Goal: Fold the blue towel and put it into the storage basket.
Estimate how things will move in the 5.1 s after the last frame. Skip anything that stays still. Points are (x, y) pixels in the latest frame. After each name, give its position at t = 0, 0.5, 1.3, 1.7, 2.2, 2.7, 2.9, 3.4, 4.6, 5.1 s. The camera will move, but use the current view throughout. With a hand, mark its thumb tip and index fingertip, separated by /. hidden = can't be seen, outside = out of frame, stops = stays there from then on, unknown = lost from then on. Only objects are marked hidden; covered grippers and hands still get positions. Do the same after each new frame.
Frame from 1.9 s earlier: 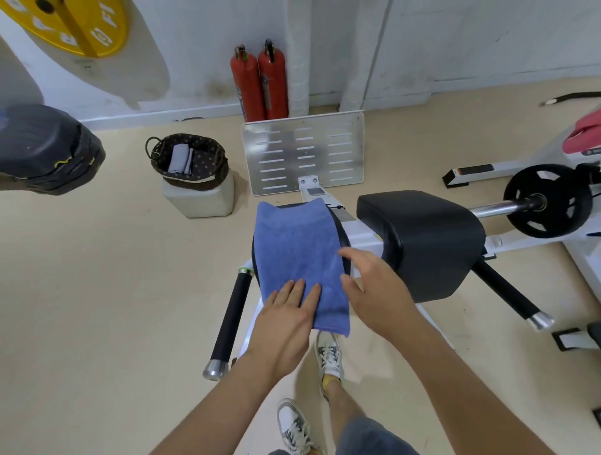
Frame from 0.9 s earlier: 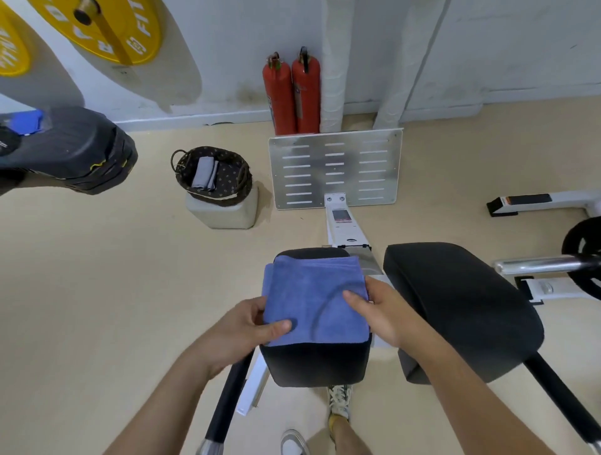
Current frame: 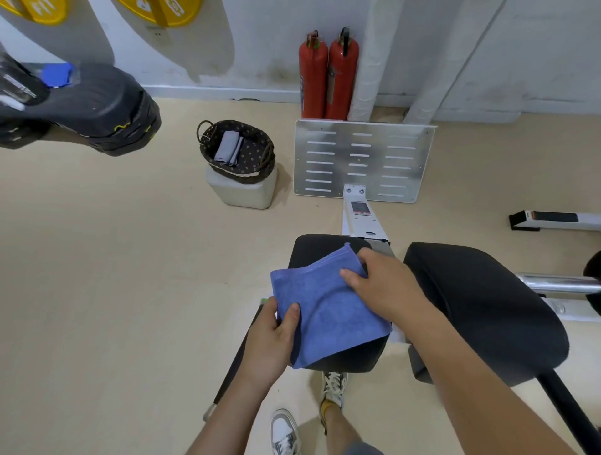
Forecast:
blue towel: (327, 306) (330, 304) (327, 307) (329, 291) (326, 286) (334, 334) (336, 335) (345, 329) (344, 305) (238, 327)
left hand: (298, 302)/(296, 308) (284, 268)/(280, 267) (290, 264)/(302, 259) (311, 264)/(312, 260) (308, 332)/(324, 294) (319, 384)/(328, 353) (322, 379)/(329, 356) (326, 354)/(325, 338) (317, 324)/(326, 298) (212, 355)/(209, 292)
right hand: (343, 266)/(357, 273) (350, 258)/(352, 246) (343, 281)/(338, 271) (333, 289)/(330, 268) (355, 342)/(345, 301) (370, 387)/(370, 367) (370, 385)/(368, 359) (374, 333)/(371, 338) (372, 331)/(369, 304) (230, 261)/(251, 247)

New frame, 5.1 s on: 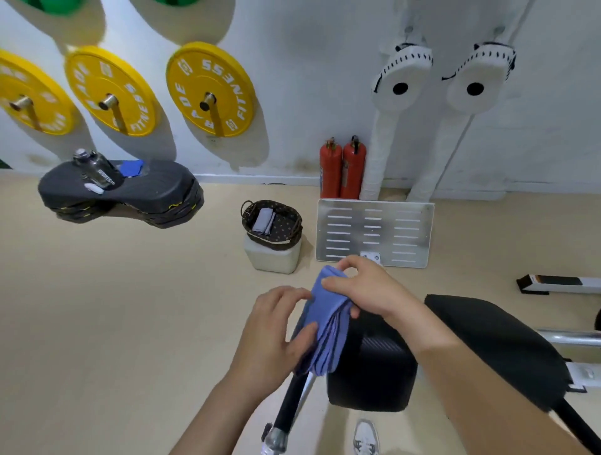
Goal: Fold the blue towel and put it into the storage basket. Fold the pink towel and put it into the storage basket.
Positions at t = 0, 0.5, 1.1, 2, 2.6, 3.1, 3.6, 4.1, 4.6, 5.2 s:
blue towel: (325, 319) (31, 346) outside (225, 184) (275, 223) (272, 219) (278, 221) (274, 219) stops
left hand: (316, 329)/(311, 294) (13, 406)/(19, 334) outside (226, 175)/(230, 169) (255, 231)/(262, 225) (264, 224)/(274, 216) (274, 228)/(284, 218) (271, 224)/(278, 217) (260, 197)/(265, 198) (189, 165)/(188, 164)
right hand: (317, 280)/(325, 275) (47, 313)/(31, 333) outside/(3, 245) (233, 185)/(237, 179) (281, 222)/(281, 220) (274, 218)/(278, 214) (273, 225)/(280, 221) (280, 213)/(278, 217) (275, 193)/(274, 196) (207, 182)/(202, 175)

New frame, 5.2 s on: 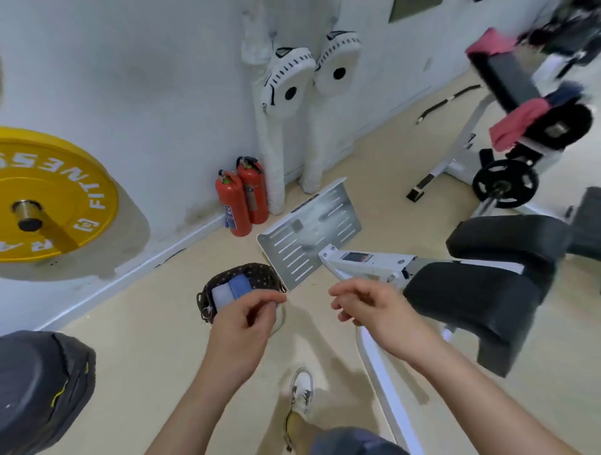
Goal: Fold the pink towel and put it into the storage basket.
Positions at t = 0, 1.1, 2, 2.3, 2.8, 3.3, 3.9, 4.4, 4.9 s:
pink towel: (516, 123) (516, 123) (516, 123) (516, 123) (526, 125) (502, 144) (561, 91) (556, 89) (533, 109)
left hand: (275, 309)/(294, 309) outside outside outside (572, 95)/(568, 95) (542, 103)/(545, 99) outside outside (578, 12)/(580, 14)
right hand: (347, 306)/(334, 303) outside outside outside (598, 96)/(583, 94) (549, 105)/(537, 99) outside outside outside

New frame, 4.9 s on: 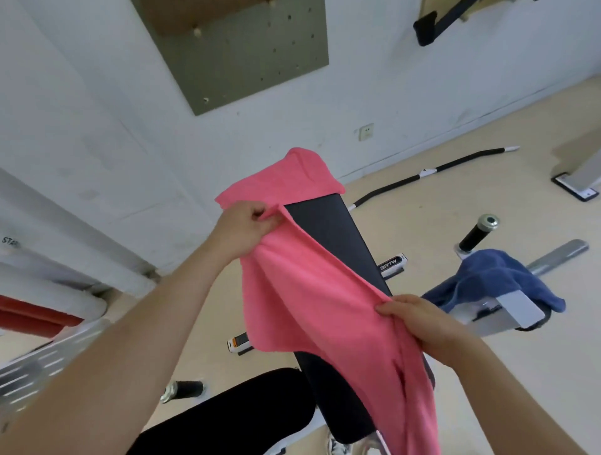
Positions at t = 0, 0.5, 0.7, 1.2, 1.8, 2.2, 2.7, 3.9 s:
pink towel: (338, 319) (359, 357) (412, 440) (412, 440) (412, 440) (406, 438) (438, 451) (335, 287)
left hand: (283, 212)/(263, 225) (272, 275)/(266, 264) (305, 312)/(301, 297) (340, 368)/(349, 351) outside outside/(400, 447) (428, 448)/(440, 450) (267, 244)/(267, 248)
right hand: (376, 304)/(371, 310) (343, 249)/(351, 237) (340, 252)/(345, 245) (389, 315)/(381, 305) outside outside outside/(443, 449) (359, 220)/(356, 217)

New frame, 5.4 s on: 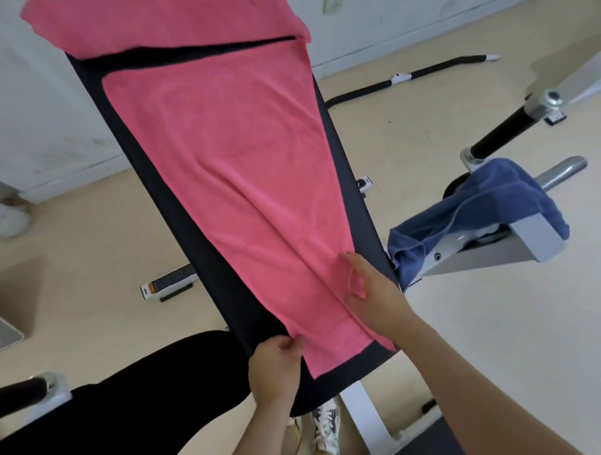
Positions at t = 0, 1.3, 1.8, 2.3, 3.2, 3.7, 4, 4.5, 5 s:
pink towel: (258, 192) (294, 256) (277, 241) (285, 219) (247, 201) (250, 193) (252, 200) (253, 198) (250, 195)
left hand: (300, 334)/(294, 362) (221, 217)/(210, 185) (160, 124)/(138, 112) (154, 116)/(145, 117) (227, 214)/(214, 150) (310, 412)/(306, 391) (304, 394)/(301, 382) (313, 378)/(306, 371) (245, 307)/(247, 305)
right hand: (347, 290)/(342, 251) (340, 180)/(350, 187) (318, 103)/(324, 113) (289, 60)/(296, 75) (308, 204)/(313, 163) (381, 321)/(387, 307) (378, 319)/(380, 326) (388, 308)/(398, 308) (383, 263)/(379, 262)

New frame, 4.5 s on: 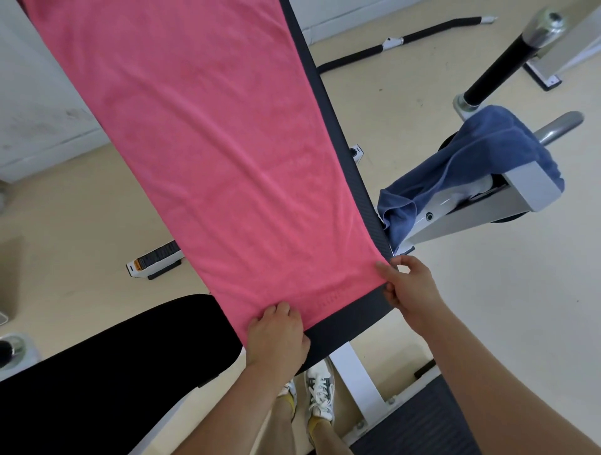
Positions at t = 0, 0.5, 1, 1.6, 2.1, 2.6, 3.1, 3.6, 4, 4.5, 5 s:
pink towel: (230, 150) (221, 135) (208, 102) (199, 75) (189, 60) (208, 21) (248, 159) (242, 157) (235, 157) (230, 155) outside
left hand: (301, 337)/(293, 330) (221, 257)/(224, 255) (115, 111)/(119, 95) (58, 9)/(54, 3) (61, 8)/outside (33, 79)/(40, 97) (130, 111)/(126, 104) (118, 104)/(116, 101) (110, 93)/(99, 78) (100, 90)/(99, 87) outside
right hand: (377, 264)/(388, 264) (370, 210)/(366, 208) (323, 33)/(312, 29) outside outside outside (318, 55)/(317, 50) (300, 49)/(301, 43) (290, 36)/(295, 36) (301, 40)/(287, 40) outside

